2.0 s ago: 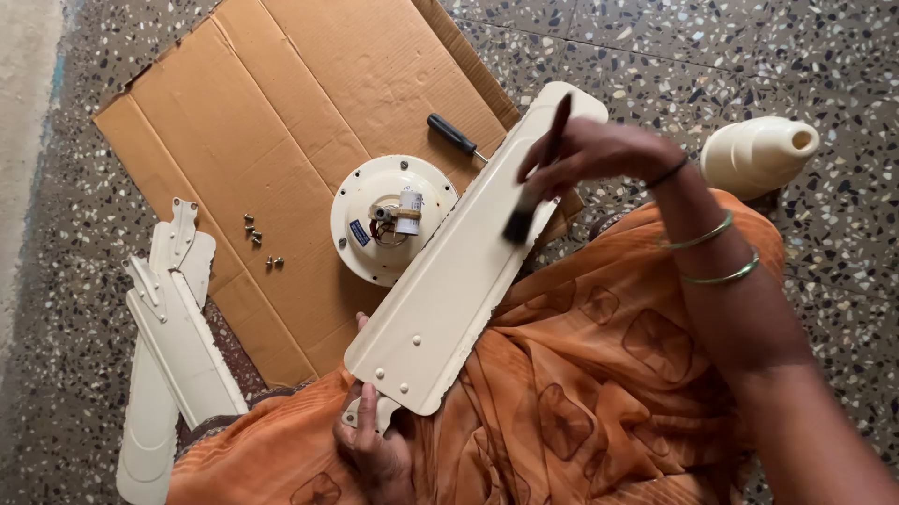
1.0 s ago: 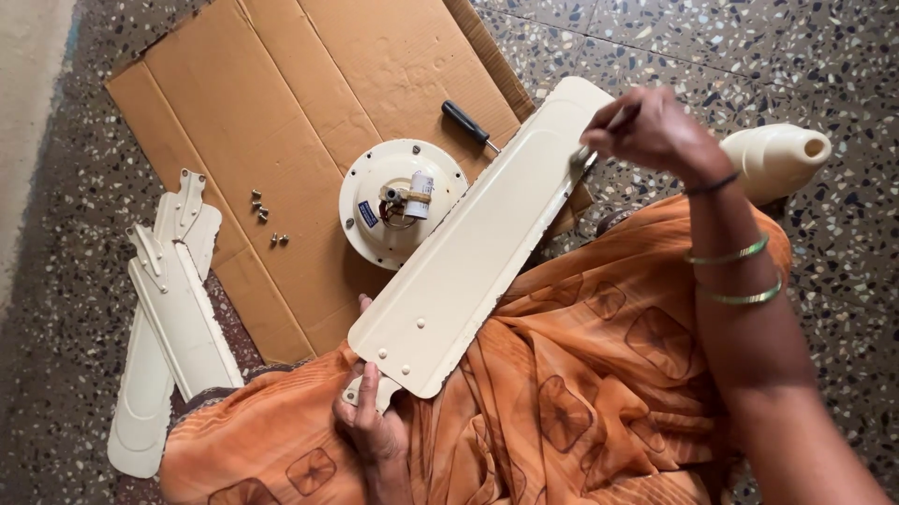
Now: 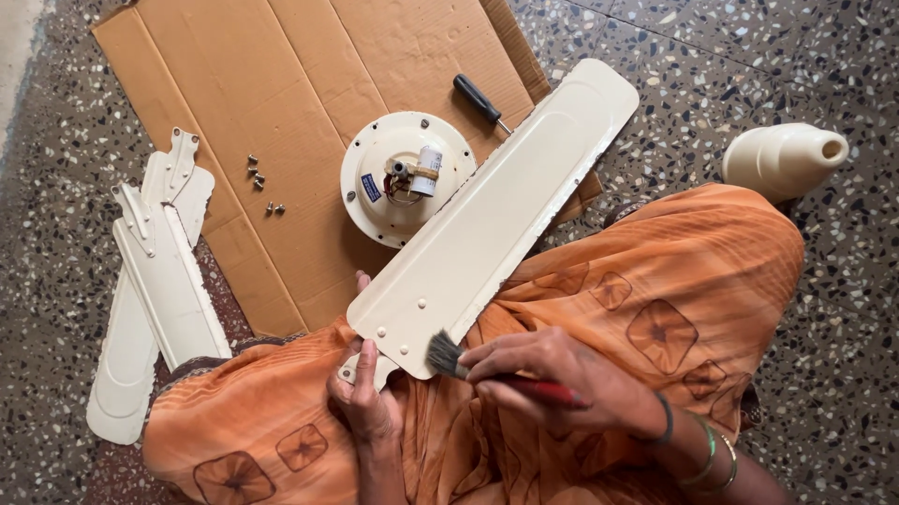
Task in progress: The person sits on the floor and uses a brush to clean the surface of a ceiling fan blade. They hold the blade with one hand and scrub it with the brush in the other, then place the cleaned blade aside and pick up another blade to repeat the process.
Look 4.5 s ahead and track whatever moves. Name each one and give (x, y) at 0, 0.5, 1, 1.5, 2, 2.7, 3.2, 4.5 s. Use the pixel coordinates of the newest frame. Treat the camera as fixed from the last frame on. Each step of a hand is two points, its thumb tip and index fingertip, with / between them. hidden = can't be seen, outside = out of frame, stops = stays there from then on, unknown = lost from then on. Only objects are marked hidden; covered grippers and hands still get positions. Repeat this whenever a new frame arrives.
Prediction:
red-handled paintbrush: (506, 376) (629, 190) (604, 249) (504, 322) (591, 211) (673, 107) (536, 186) (645, 65)
right hand: (493, 392)/(479, 381) (619, 186)/(609, 179) (576, 251)/(563, 241) (472, 335)/(470, 325) (564, 208)/(561, 205) (656, 95)/(656, 96) (513, 190)/(496, 183) (623, 56)/(621, 56)

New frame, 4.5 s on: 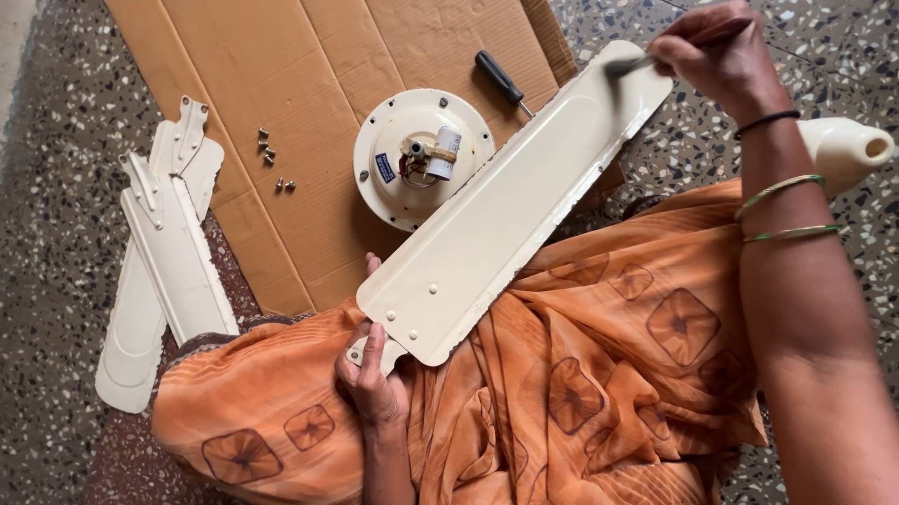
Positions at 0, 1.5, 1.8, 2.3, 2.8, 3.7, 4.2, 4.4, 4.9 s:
red-handled paintbrush: (677, 49) (663, 93) (699, 60) (667, 47) (666, 45) (695, 82) (691, 82) (653, 94) (593, 172)
right hand: (654, 39)/(652, 39) (643, 87)/(648, 86) (682, 42)/(686, 46) (653, 37)/(658, 24) (664, 32)/(662, 27) (690, 81)/(686, 72) (670, 77)/(666, 68) (636, 97)/(624, 86) (578, 187)/(562, 175)

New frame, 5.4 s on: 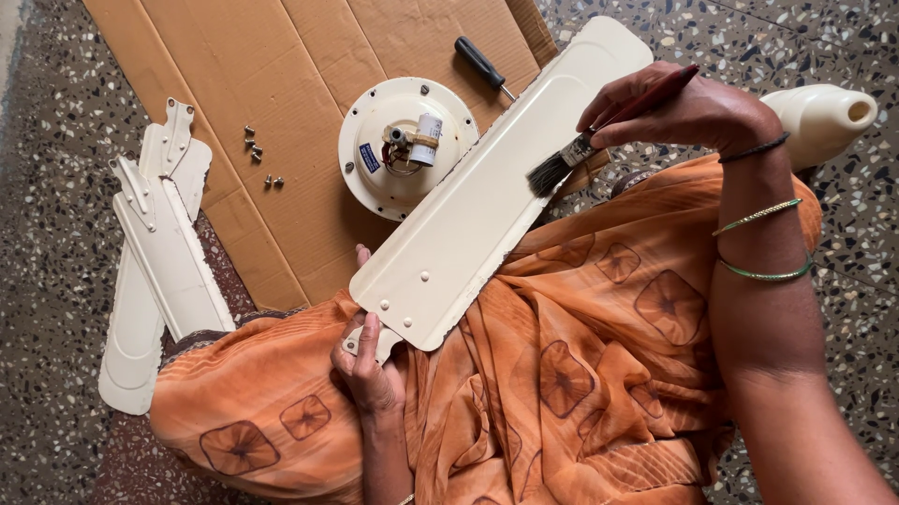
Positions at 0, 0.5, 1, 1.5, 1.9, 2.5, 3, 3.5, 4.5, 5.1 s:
cream ceiling fan blade: (497, 189) (499, 188) (498, 188) (508, 187) (512, 183) (514, 184) (520, 183) (514, 181) (505, 175) (505, 173)
red-handled paintbrush: (612, 128) (629, 113) (699, 30) (567, 140) (468, 277) (477, 274) (440, 299) (474, 260) (658, 50) (454, 223)
left hand: (371, 319)/(378, 302) (372, 318)/(379, 301) (373, 316)/(379, 302) (377, 311)/(387, 311) (378, 309)/(388, 309) (331, 322)/(387, 287) (326, 331)/(384, 296) (324, 331)/(382, 292) (335, 310)/(385, 272) (332, 306)/(383, 272)
right hand: (595, 144)/(583, 130) (614, 132)/(606, 114) (688, 29)/(694, 19) (544, 150)/(533, 130) (463, 293)/(443, 281) (466, 292)/(449, 279) (431, 314)/(415, 302) (459, 277)/(445, 260) (642, 49)/(642, 35) (442, 237)/(428, 221)

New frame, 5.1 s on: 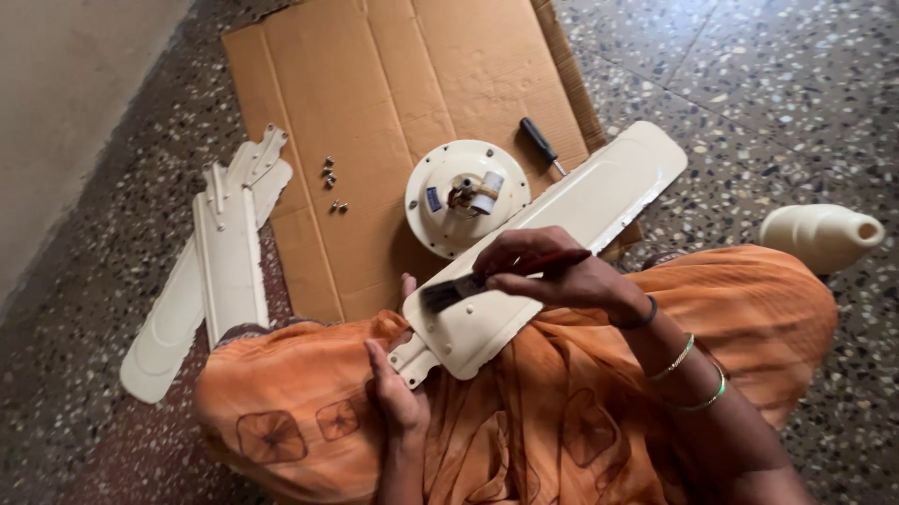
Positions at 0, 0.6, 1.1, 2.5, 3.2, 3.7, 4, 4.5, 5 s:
cream ceiling fan blade: (541, 250) (538, 253) (530, 253) (599, 291) (570, 283) (573, 274) (581, 279) (463, 297) (450, 304)
red-handled paintbrush: (506, 276) (686, 146) (659, 176) (895, 125) (690, 146) (650, 167) (676, 173) (572, 159) (545, 201)
left hand: (365, 342)/(413, 321) (364, 338)/(413, 314) (371, 338)/(416, 288) (449, 383)/(488, 359) (463, 356)/(488, 354) (452, 370)/(415, 315) (462, 391)/(427, 335) (286, 340)/(274, 270) (286, 322)/(287, 249)
right hand: (494, 286)/(483, 271) (677, 142)/(674, 137) (648, 181)/(634, 168) outside/(875, 104) (669, 149)/(670, 154) (614, 176)/(648, 181) (617, 170)/(652, 175) (522, 163)/(517, 142) (499, 200)/(535, 206)

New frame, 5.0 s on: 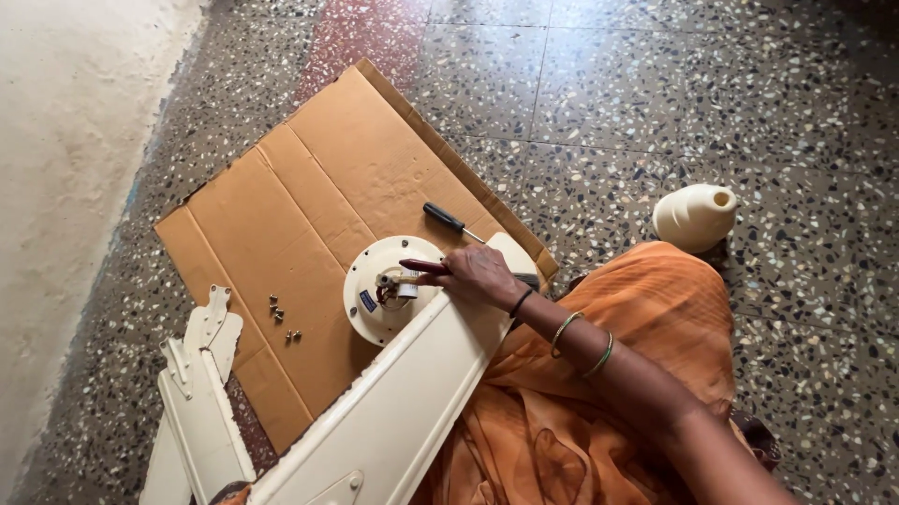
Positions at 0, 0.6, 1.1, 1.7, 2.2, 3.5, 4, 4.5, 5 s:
cream ceiling fan blade: (396, 396) (362, 369) (364, 358) (361, 367) (357, 366) (364, 365) (355, 362) stops
red-handled paintbrush: (464, 274) (514, 223) (434, 282) (342, 329) (441, 274) (354, 361) (406, 346) (575, 219) (463, 284)
left hand: (220, 466)/(218, 394) (186, 455)/(202, 381) (190, 437)/(219, 373) (177, 453)/(221, 380) (182, 454)/(223, 385) (185, 447)/(228, 375) (177, 448)/(228, 373) (171, 450)/(219, 377) (178, 453)/(224, 379)
right hand: (421, 285)/(457, 280) (492, 203)/(487, 205) (425, 279)/(413, 275) (332, 332)/(318, 327) (434, 274)/(422, 268) (339, 373)/(325, 364) (400, 349)/(388, 344) (560, 220)/(555, 211) (441, 292)/(432, 282)

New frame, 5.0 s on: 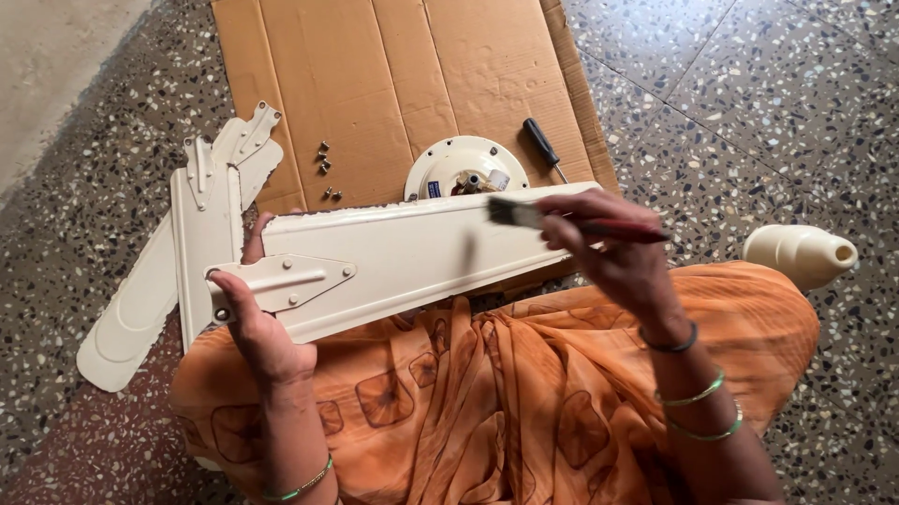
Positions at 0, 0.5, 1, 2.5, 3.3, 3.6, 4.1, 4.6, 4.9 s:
cream ceiling fan blade: (414, 257) (414, 260) (416, 260) (434, 256) (417, 253) stops
red-handled paintbrush: (576, 222) (589, 217) (567, 210) (429, 368) (575, 289) (652, 253) (555, 293) (593, 269) (656, 245)
right hand: (548, 220)/(540, 204) (577, 212)/(572, 201) (541, 212)/(541, 190) (426, 383)/(407, 362) (576, 293)/(561, 283) (635, 251)/(629, 241) (546, 311)/(533, 298) (587, 275)/(577, 270) (641, 244)/(636, 237)

